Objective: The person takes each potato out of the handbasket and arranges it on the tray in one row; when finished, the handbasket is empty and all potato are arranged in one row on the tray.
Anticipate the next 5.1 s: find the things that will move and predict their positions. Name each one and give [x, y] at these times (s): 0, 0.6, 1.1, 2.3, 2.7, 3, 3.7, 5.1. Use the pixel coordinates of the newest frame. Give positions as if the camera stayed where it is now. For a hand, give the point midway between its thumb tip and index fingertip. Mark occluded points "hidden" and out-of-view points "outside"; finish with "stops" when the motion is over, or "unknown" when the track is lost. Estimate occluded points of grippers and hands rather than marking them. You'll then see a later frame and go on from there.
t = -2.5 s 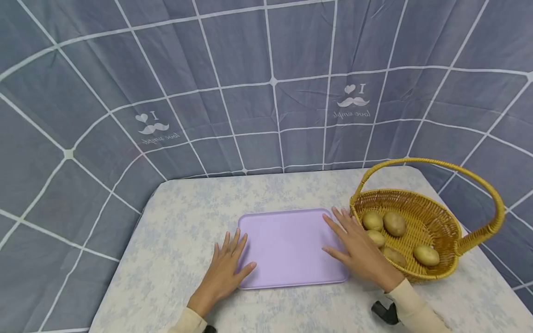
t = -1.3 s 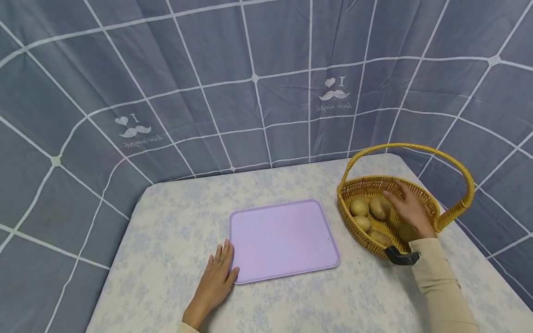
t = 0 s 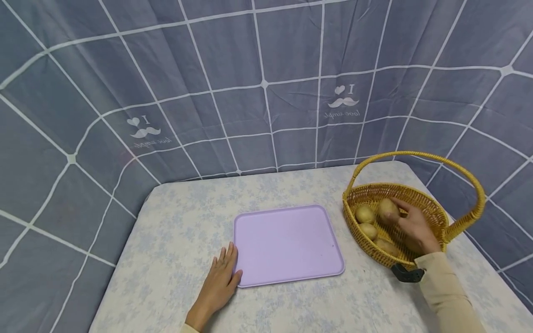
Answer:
large brownish potato: [388, 212] [365, 193] [283, 219] [245, 245] stops
right hand: [386, 204] [365, 191] [280, 217] [238, 243] [247, 235] [292, 204] [377, 177] [359, 209]

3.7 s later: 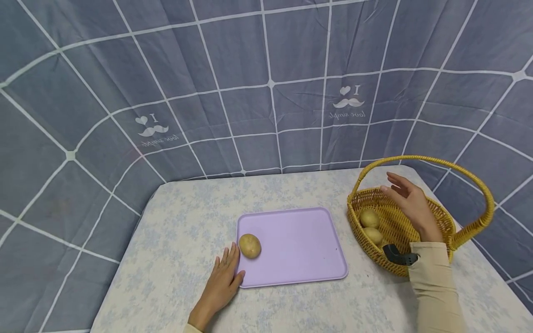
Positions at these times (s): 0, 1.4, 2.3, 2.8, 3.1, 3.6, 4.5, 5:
pale yellow oval potato: [369, 219] [368, 217] [357, 194] [293, 220] [276, 237] [273, 243] stops
right hand: [383, 180] [363, 212] [357, 192] [290, 217] [273, 233] [267, 240] [264, 239] [300, 215]

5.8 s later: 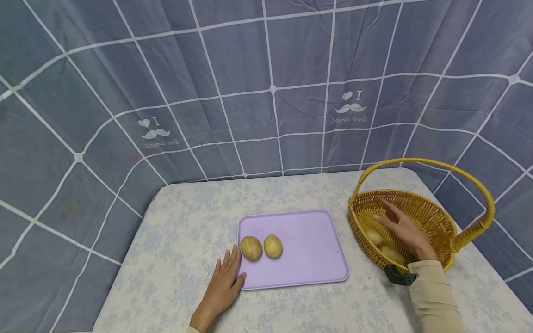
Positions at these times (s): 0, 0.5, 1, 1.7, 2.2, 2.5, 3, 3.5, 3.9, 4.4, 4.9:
round potato with a dark spot: [373, 238] [373, 238] [372, 235] [374, 231] [367, 208] [325, 216] [295, 238] [291, 244] stops
right hand: [377, 207] [368, 218] [364, 232] [366, 226] [362, 206] [321, 213] [288, 234] [282, 242] [280, 244] [281, 242] [348, 214]

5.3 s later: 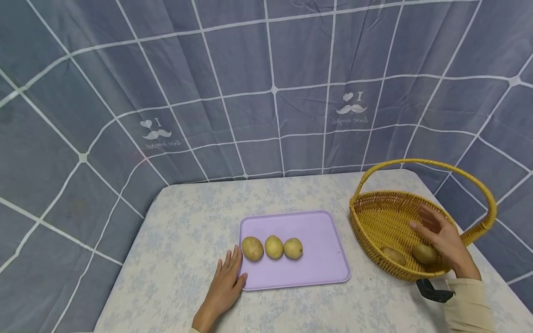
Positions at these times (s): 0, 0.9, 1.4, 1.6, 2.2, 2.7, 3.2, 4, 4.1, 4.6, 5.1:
smooth yellow potato: [425, 253] [415, 260] [407, 256] [407, 255] [403, 237] [345, 221] [311, 242] stops
right hand: [412, 215] [395, 243] [399, 247] [399, 249] [396, 229] [341, 218] [306, 237] [306, 235] [315, 230] [384, 213] [377, 234]

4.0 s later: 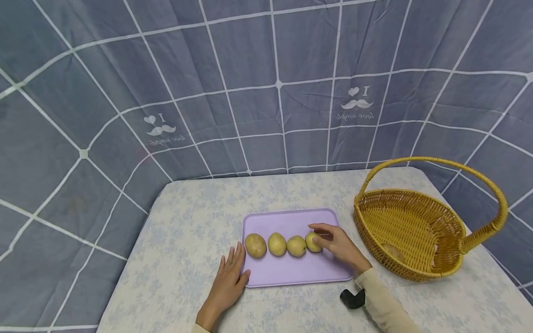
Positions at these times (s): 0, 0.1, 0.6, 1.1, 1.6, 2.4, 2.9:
oblong brown potato: [393, 253] [393, 253] [393, 253] [393, 253] [392, 252] [366, 220] [334, 232]
right hand: [309, 233] [319, 227] [390, 212] [382, 233] [379, 248] [367, 214] [332, 225]

